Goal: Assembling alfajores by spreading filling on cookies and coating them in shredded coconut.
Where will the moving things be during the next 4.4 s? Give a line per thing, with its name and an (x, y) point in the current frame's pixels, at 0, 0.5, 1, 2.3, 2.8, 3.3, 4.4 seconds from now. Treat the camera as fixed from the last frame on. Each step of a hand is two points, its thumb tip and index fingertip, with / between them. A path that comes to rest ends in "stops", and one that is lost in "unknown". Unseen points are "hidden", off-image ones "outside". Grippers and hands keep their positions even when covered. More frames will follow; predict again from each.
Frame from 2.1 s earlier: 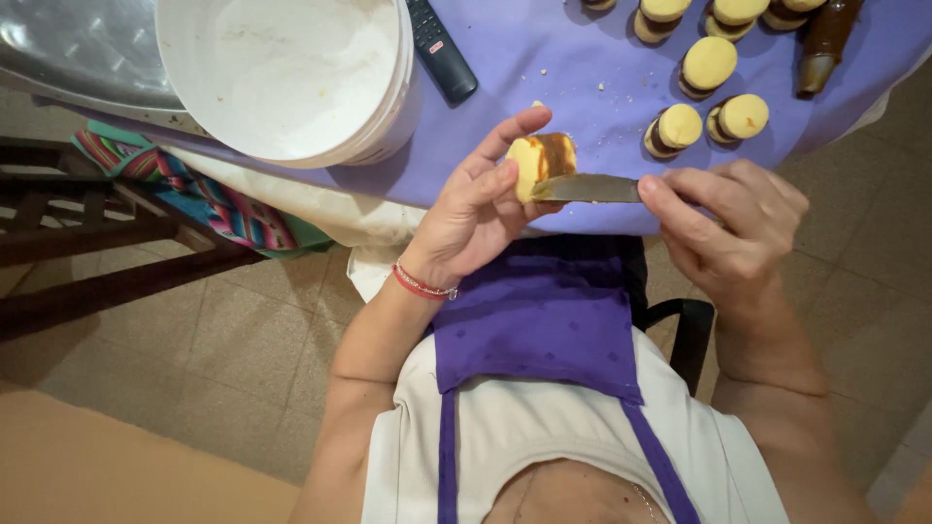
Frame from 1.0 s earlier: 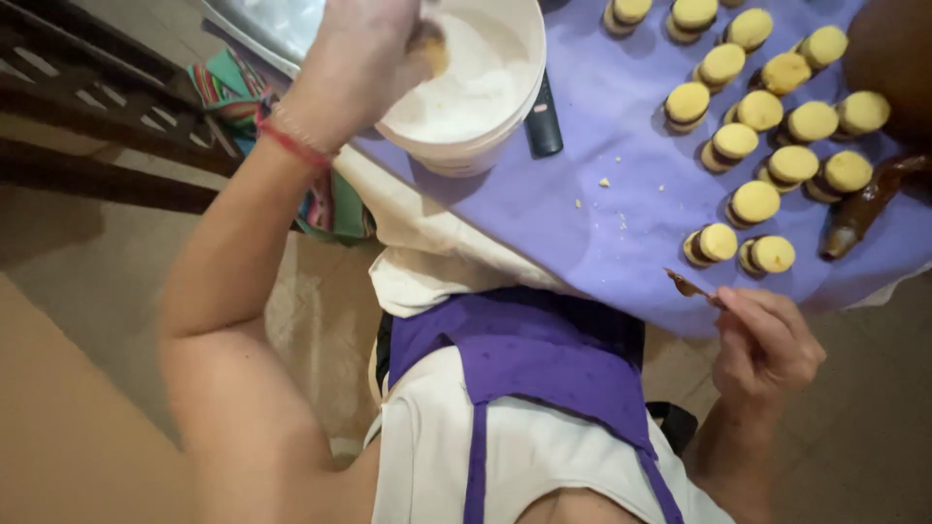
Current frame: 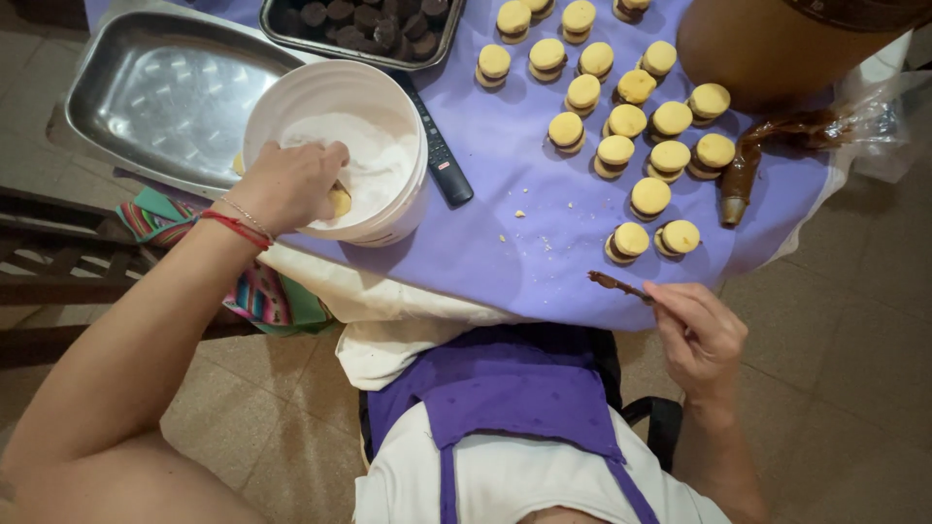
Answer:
table knife: (623, 287) (628, 286) (627, 285) (644, 259) (634, 254) (623, 251) (801, 300)
yellow sandwich cookie: (335, 201) (341, 191) (371, 195) hidden hidden (278, 136) (284, 145)
yellow sandwich cookie: (492, 65) (492, 65) (492, 65) (492, 65) (492, 65) (492, 65) (521, 40)
left hand: (329, 204)/(339, 168) (335, 182)/(341, 155) (370, 187)/(378, 153) unknown
right hand: (657, 300)/(651, 281) (660, 299)/(655, 282) (659, 297)/(653, 281) (669, 274)/(657, 264) (662, 273)/(648, 259) (655, 267)/(641, 251) (804, 321)/(793, 306)

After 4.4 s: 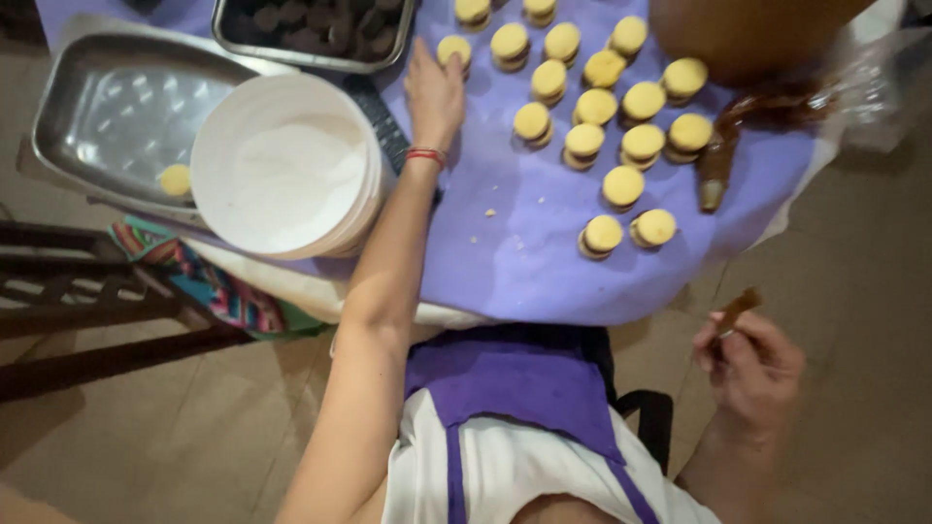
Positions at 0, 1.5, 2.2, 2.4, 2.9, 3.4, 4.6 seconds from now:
table knife: (732, 316) (593, 252) (552, 266) (568, 267) (546, 254) (545, 269) (543, 249)
yellow sandwich cookie: (454, 55) (497, 215) (496, 266) (493, 269) (489, 273) (484, 265) (480, 262)
left hand: (457, 55)/(416, 34) (476, 208)/(509, 198) (479, 257)/(528, 243) (477, 258)/(531, 243) (475, 270)/(521, 226) (472, 260)/(506, 215) (470, 262)/(493, 209)
right hand: (736, 337)/(725, 322) (631, 269)/(621, 255) (585, 265)/(579, 265) (609, 271)/(600, 272) (605, 263)/(586, 254) (591, 273)/(577, 269) (604, 263)/(583, 253)

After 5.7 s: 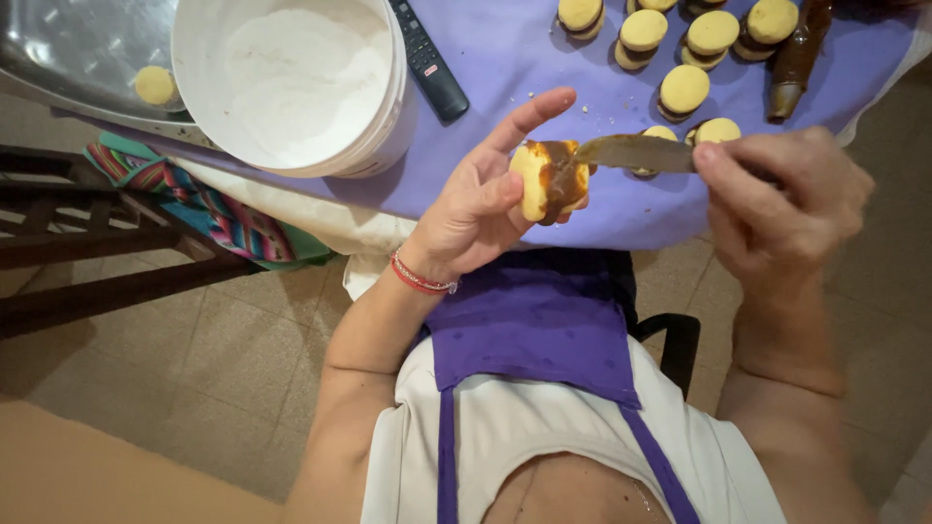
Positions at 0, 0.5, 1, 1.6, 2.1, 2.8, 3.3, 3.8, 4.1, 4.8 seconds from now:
table knife: (648, 154) (615, 170) (616, 180) (647, 162) (610, 175) (615, 196) (619, 155) (615, 165) (605, 175) (604, 189)
yellow sandwich cookie: (549, 180) (555, 163) (548, 180) (546, 187) (546, 165) (553, 178) (549, 160) (550, 182) (542, 166) (548, 173)
left hand: (511, 181)/(561, 106) (519, 158)/(554, 108) (521, 178)/(551, 118) (507, 183)/(560, 110) (513, 164)/(546, 107) (512, 173)/(565, 115) (518, 164)/(558, 104) (528, 180)/(557, 112) (518, 169)/(546, 101) (520, 173)/(554, 115)
right hand: (706, 168)/(696, 161) (677, 172)/(660, 169) (673, 176)/(662, 174) (707, 167)/(697, 164) (677, 167)/(659, 170) (675, 183)/(664, 189) (685, 165)/(672, 157) (687, 167)/(671, 161) (676, 177)/(659, 173) (666, 180)/(653, 183)

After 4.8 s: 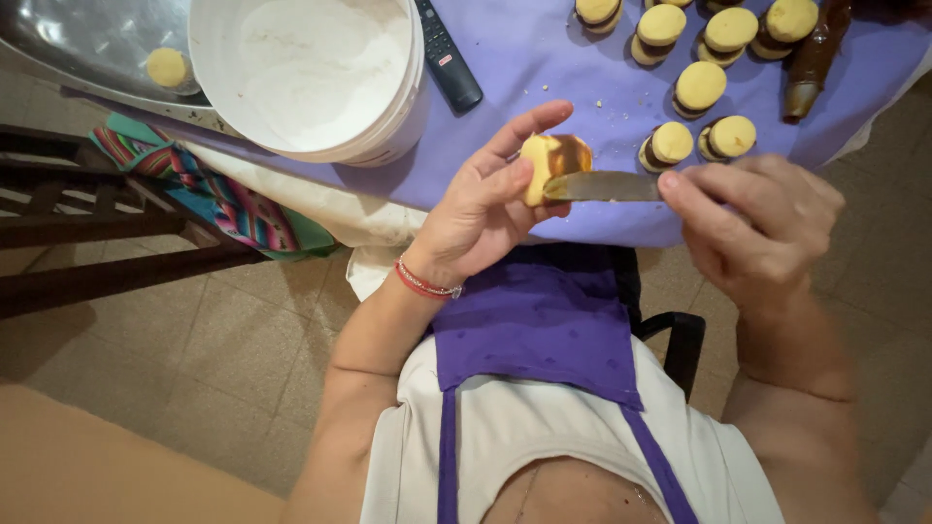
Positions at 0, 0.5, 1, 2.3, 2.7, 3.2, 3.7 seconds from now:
table knife: (612, 186) (600, 190) (562, 103) (510, 123) (506, 124) stops
yellow sandwich cookie: (555, 169) (543, 151) (272, 37) (319, 114) (357, 87) (332, 105) (349, 90)
left hand: (527, 168)/(562, 111) (515, 156)/(547, 99) (279, 46)/(251, 2) (322, 108)/(323, 80) (356, 86)/outside (329, 100)/outside (338, 69)/outside
right hand: (673, 178)/(661, 181) (657, 183)/(646, 182) (582, 131)/(571, 116) (543, 144)/(539, 127) (542, 143)/(537, 128) (540, 140)/(536, 126) (537, 136)/(533, 124)

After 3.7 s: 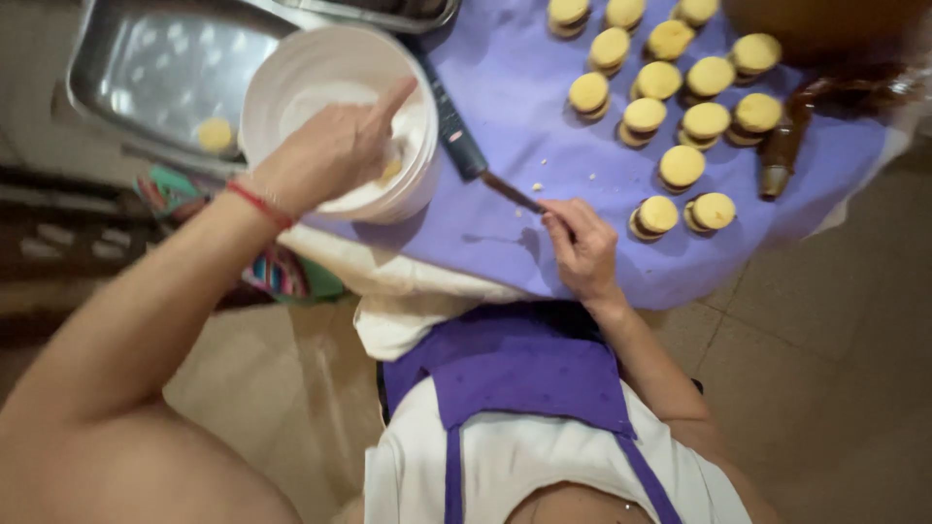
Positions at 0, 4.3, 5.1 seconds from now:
table knife: (515, 195) (691, 199) (632, 170)
yellow sandwich cookie: (387, 164) (266, 13) (266, 13)
yellow sandwich cookie: (568, 15) (568, 15) (550, 160)
right hand: (548, 211)/(544, 200) (702, 228)/(705, 205) (677, 199)/(674, 182)

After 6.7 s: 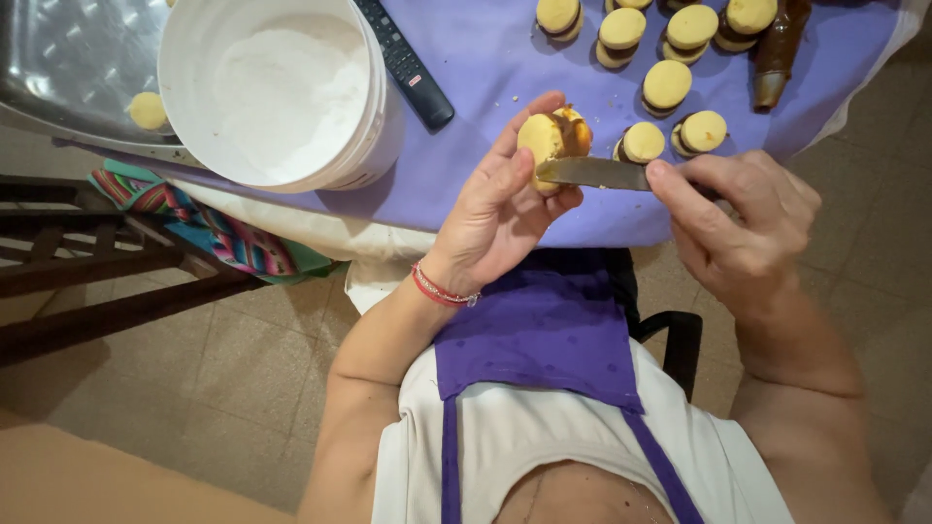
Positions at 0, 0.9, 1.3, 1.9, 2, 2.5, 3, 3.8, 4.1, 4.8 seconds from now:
table knife: (600, 175) (622, 173) (605, 152) (597, 186) (596, 197) (633, 162) (581, 190) (619, 163) (606, 163) (593, 197)
yellow sandwich cookie: (553, 150) (556, 170) (551, 161) (541, 171) (544, 175) (543, 183) (531, 158) (541, 175) (542, 166) (537, 175)
left hand: (524, 150)/(557, 97) (521, 166)/(574, 114) (521, 161)/(559, 102) (513, 167)/(550, 109) (512, 165)/(552, 108) (515, 183)/(550, 111) (494, 156)/(530, 102) (505, 175)/(556, 114) (512, 170)/(546, 101) (518, 181)/(536, 113)
right hand: (666, 180)/(653, 167) (680, 175)/(672, 173) (678, 162)/(658, 149) (659, 180)/(642, 175) (650, 184)/(637, 184) (703, 162)/(687, 152) (641, 180)/(628, 179) (679, 164)/(664, 162) (678, 164)/(662, 156) (655, 193)/(634, 189)

